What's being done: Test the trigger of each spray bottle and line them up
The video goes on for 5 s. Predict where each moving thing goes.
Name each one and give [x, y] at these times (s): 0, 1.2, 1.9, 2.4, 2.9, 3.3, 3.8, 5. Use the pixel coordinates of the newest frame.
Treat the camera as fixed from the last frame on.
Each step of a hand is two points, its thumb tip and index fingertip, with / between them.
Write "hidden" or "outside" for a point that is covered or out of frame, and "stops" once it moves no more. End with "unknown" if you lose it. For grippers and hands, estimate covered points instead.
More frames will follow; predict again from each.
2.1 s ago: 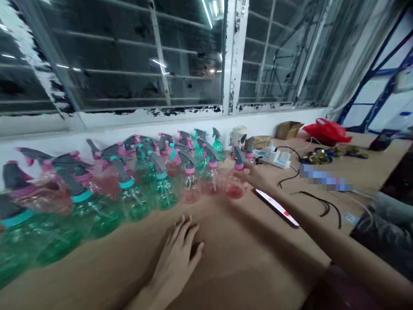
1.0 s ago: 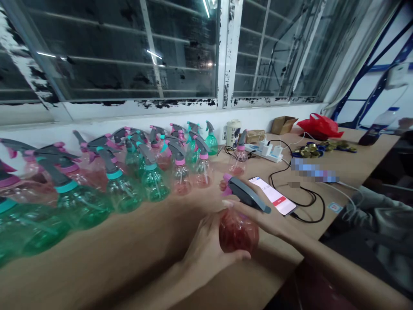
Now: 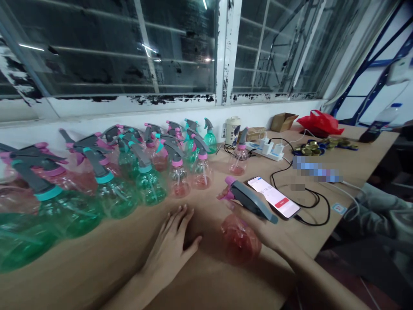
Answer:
pink spray bottle: [243, 228] [242, 233] [240, 232] [237, 233] stops
right hand: [227, 204]/[229, 206] [232, 211]/[230, 211] [226, 210]/[226, 209] [222, 213]/[220, 209] [224, 213]/[220, 202] [221, 209]/[227, 218] [221, 213]/[218, 192] [220, 213]/[220, 205]

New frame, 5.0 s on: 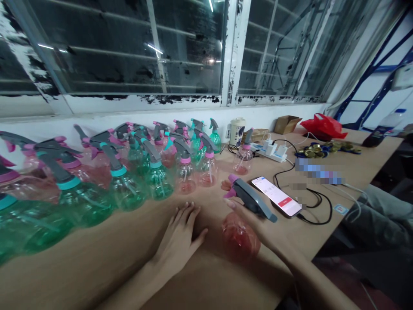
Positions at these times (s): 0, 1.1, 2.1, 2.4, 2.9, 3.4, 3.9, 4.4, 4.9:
pink spray bottle: [243, 225] [240, 227] [242, 228] [243, 226] [240, 180] [232, 165] [226, 161] stops
right hand: [228, 205]/[228, 199] [231, 201]/[232, 198] [228, 207]/[240, 209] [240, 226]/[245, 200] [239, 177]/[243, 173] [229, 159]/[234, 152] [228, 157]/[232, 151] [241, 150]/[251, 145] unknown

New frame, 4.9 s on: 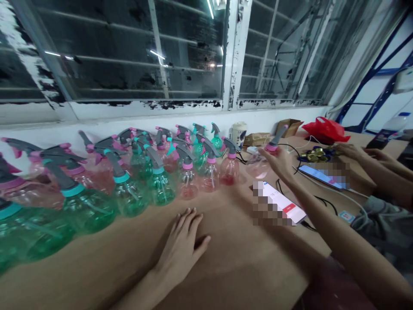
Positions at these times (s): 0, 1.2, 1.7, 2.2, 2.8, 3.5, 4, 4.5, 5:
pink spray bottle: hidden [222, 241] [224, 237] [254, 233] [258, 230] [255, 226] [251, 230] stops
left hand: [206, 236]/[202, 217] [231, 277]/[217, 226] [230, 273]/[215, 220] [198, 222]/[192, 205] [199, 224]/[194, 209] [199, 224]/[194, 212] stops

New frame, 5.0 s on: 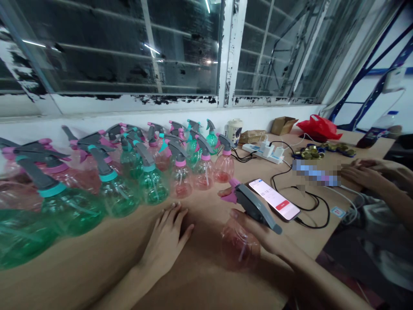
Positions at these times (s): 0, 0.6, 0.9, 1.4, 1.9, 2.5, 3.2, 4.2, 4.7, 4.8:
pink spray bottle: [243, 233] [242, 234] [244, 233] [246, 233] [245, 221] [243, 218] stops
right hand: [232, 213]/[227, 206] [231, 211]/[229, 205] [235, 210]/[230, 207] [233, 212]/[227, 203] [236, 199]/[237, 201] [230, 198]/[233, 198] [233, 195]/[236, 196] [232, 198]/[227, 185] [233, 198]/[229, 189] [232, 198]/[228, 189]

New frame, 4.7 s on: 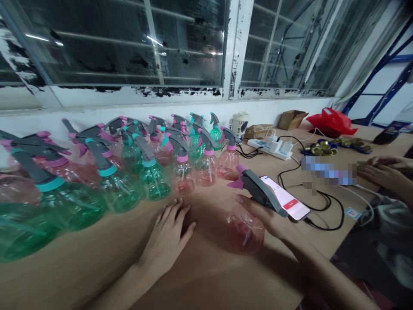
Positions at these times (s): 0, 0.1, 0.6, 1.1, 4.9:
right hand: [238, 197]/[234, 186] [237, 197]/[233, 187] [236, 197]/[236, 196] [234, 195]/[242, 196] unknown

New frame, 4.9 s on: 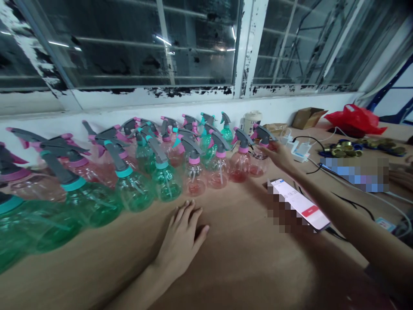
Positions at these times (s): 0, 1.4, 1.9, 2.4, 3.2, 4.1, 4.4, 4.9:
green spray bottle: hidden outside outside outside [207, 246] [196, 228] [196, 229] [192, 232]
left hand: [206, 225]/[203, 211] outside unknown

